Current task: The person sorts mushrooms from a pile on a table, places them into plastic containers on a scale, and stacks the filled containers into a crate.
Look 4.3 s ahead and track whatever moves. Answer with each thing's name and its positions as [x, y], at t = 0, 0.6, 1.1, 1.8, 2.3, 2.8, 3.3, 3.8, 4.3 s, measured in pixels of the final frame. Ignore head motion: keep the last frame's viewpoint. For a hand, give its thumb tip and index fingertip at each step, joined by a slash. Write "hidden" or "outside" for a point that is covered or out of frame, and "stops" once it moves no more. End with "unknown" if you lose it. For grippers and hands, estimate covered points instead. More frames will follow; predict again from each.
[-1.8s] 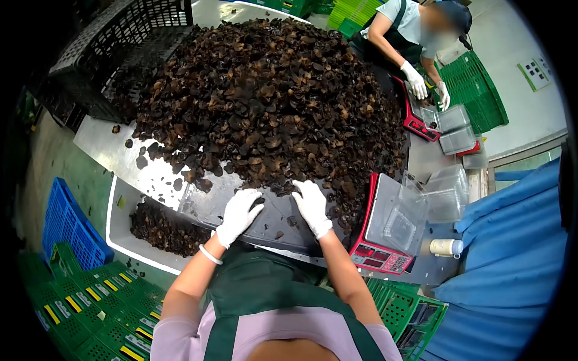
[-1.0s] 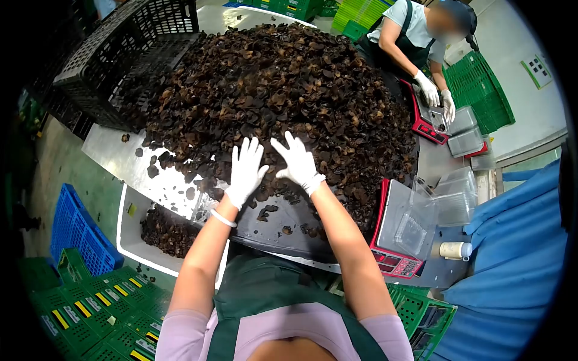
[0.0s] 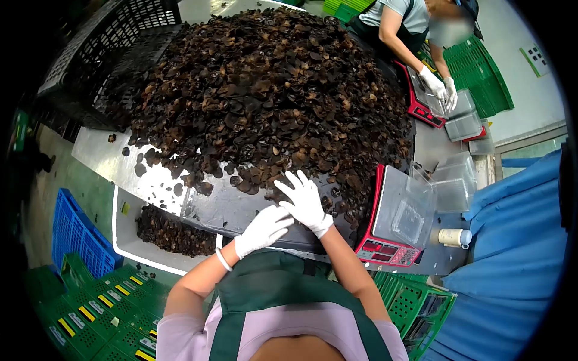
handful of dark mushrooms: hidden hidden hidden hidden [297, 217] [294, 211] [301, 198] [399, 205] [409, 223]
handful of dark mushrooms: hidden hidden hidden hidden [313, 214] [313, 211] [346, 218] [434, 223] [433, 229]
left hand: [284, 232]/[290, 219] [257, 201]/[257, 192] [240, 224]/[237, 211] [257, 232]/[251, 212] [288, 241]/[291, 213] [286, 227]/[290, 215] [291, 181]/[307, 178] [403, 185]/[411, 193] [420, 203]/[421, 201]
right hand: [286, 203]/[281, 183] [275, 187]/[280, 178] [294, 191]/[297, 182] [334, 198]/[334, 184] [305, 239]/[316, 209] [317, 220]/[319, 206] [360, 210]/[352, 199] [442, 222]/[442, 211] [458, 236]/[439, 223]

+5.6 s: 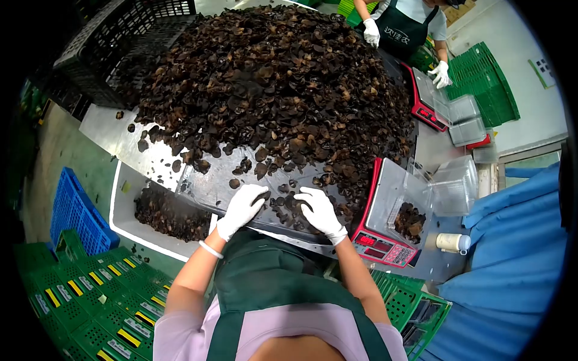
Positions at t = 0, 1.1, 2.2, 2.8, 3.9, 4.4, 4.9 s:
handful of dark mushrooms: hidden hidden [301, 192] [402, 206] [417, 219] hidden hidden
handful of dark mushrooms: hidden [322, 217] [341, 212] [425, 219] [427, 223] [429, 224] hidden
left hand: [264, 202]/[267, 190] [292, 191]/[296, 178] [299, 183]/[308, 182] [402, 192]/[408, 194] [411, 217]/[418, 208] [390, 210]/[398, 203] [203, 220]/[198, 209]
right hand: [298, 209]/[295, 195] [344, 217]/[344, 212] [355, 203]/[347, 191] [440, 214]/[437, 200] [445, 208]/[430, 203] [443, 237]/[446, 227] [438, 243]/[440, 233]

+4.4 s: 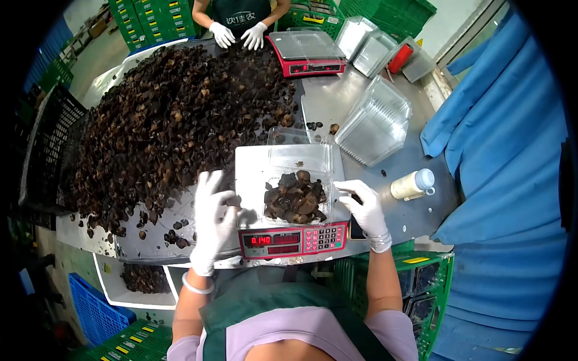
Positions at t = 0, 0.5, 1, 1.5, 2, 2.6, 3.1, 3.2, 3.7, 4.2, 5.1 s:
left hand: [228, 206]/[227, 196] [123, 271]/[123, 264] [160, 236]/[156, 231] [156, 240]/[152, 235] [187, 253]/[179, 222] [178, 241]/[178, 234] [133, 249]/[131, 240] [140, 219]/[138, 210] [180, 175]/[176, 170] [128, 225]/[125, 221] [160, 239]/[156, 230]
right hand: [341, 201]/[337, 186] [362, 205]/[363, 189] [366, 236]/[366, 225] [354, 262]/[356, 257] [191, 240]/[189, 232] [222, 217]/[219, 208] [192, 208]/[188, 191] [197, 209]/[192, 195] [201, 211]/[199, 202] [175, 152]/[169, 143] [176, 230]/[165, 223]

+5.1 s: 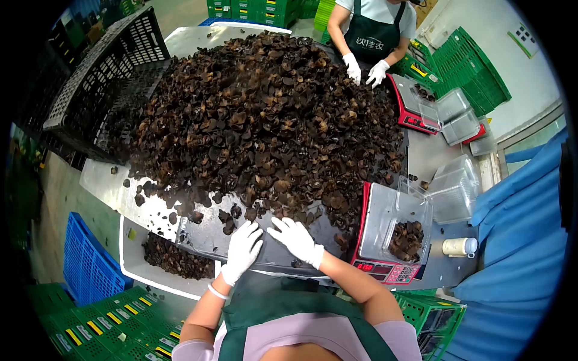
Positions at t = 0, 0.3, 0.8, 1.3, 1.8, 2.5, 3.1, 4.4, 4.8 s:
clear plastic clamshell container: [408, 229] [408, 229] [408, 229] [408, 229] [408, 229] [408, 229] [408, 229] [409, 232] [402, 245]
handful of dark mushrooms: hidden hidden [324, 222] [309, 230] [290, 248] [317, 242] [435, 248] hidden hidden
left hand: [260, 243]/[259, 232] [256, 245]/[256, 236] [279, 240]/[278, 231] [262, 238]/[269, 236] [275, 255]/[278, 248] [282, 228]/[285, 228] [397, 243]/[398, 237] [369, 248]/[370, 231] [378, 251]/[375, 242]
right hand: [283, 238]/[269, 228] [306, 249]/[295, 239] [316, 221]/[319, 214] [312, 226]/[306, 225] [297, 237]/[280, 238] [335, 233]/[317, 222] [442, 244]/[438, 238] [436, 224]/[435, 213] [409, 265]/[409, 261]

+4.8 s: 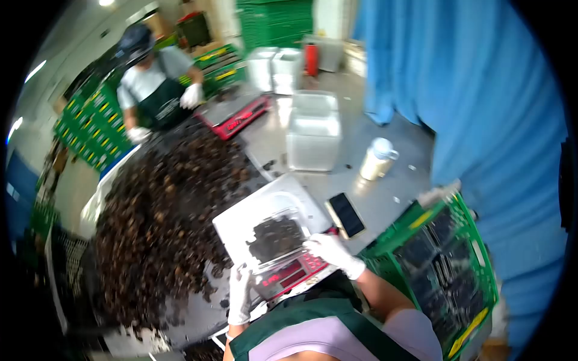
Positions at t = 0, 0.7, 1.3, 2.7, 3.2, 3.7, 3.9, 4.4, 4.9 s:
clear plastic clamshell container: [276, 239] [433, 237] hidden hidden hidden hidden hidden hidden hidden
small clump of dark mushroom scraps: hidden hidden hidden [201, 300] [177, 331] hidden hidden hidden hidden
handful of dark mushrooms: hidden hidden hidden hidden hidden hidden hidden [212, 289] [204, 302]
left hand: [247, 268]/[246, 260] [331, 271]/[332, 244] [313, 276]/[317, 264] [200, 297]/[200, 294] [171, 332]/[173, 328] [173, 323]/[166, 316] [197, 301]/[185, 289] [189, 315]/[187, 307] [183, 331]/[181, 321]
right hand: [305, 246]/[306, 242] [460, 242]/[457, 243] [407, 180]/[410, 163] [227, 300]/[217, 291] [211, 279]/[204, 272] [195, 284]/[191, 273] [199, 290]/[191, 283] [212, 285]/[208, 283] [207, 303]/[197, 297]

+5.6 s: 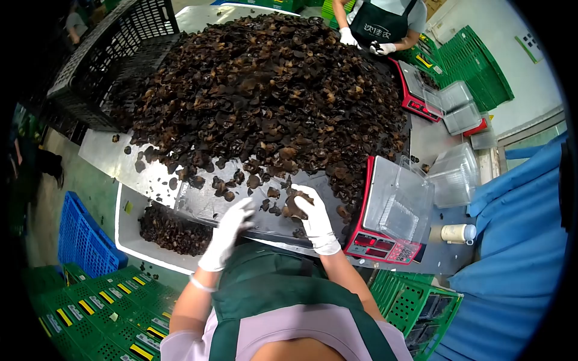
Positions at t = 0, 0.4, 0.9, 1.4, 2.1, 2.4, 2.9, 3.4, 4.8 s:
handful of dark mushrooms: [297, 204] [285, 209] [288, 207] [277, 208] [353, 203] [420, 221] [396, 221] [396, 221] hidden
left hand: [238, 211]/[247, 201] [262, 194]/[281, 190] [259, 197]/[279, 192] [246, 191]/[272, 182] [213, 192]/[226, 185] [237, 212]/[235, 202] [309, 234]/[315, 209] [255, 230]/[256, 224] [315, 63]/[307, 45]
right hand: [297, 200]/[293, 188] [285, 216]/[289, 186] [312, 192]/[299, 184] [304, 197]/[284, 190] [372, 193]/[360, 186] [437, 217]/[428, 208] [340, 223]/[345, 214] [317, 224]/[319, 217] [360, 81]/[368, 81]

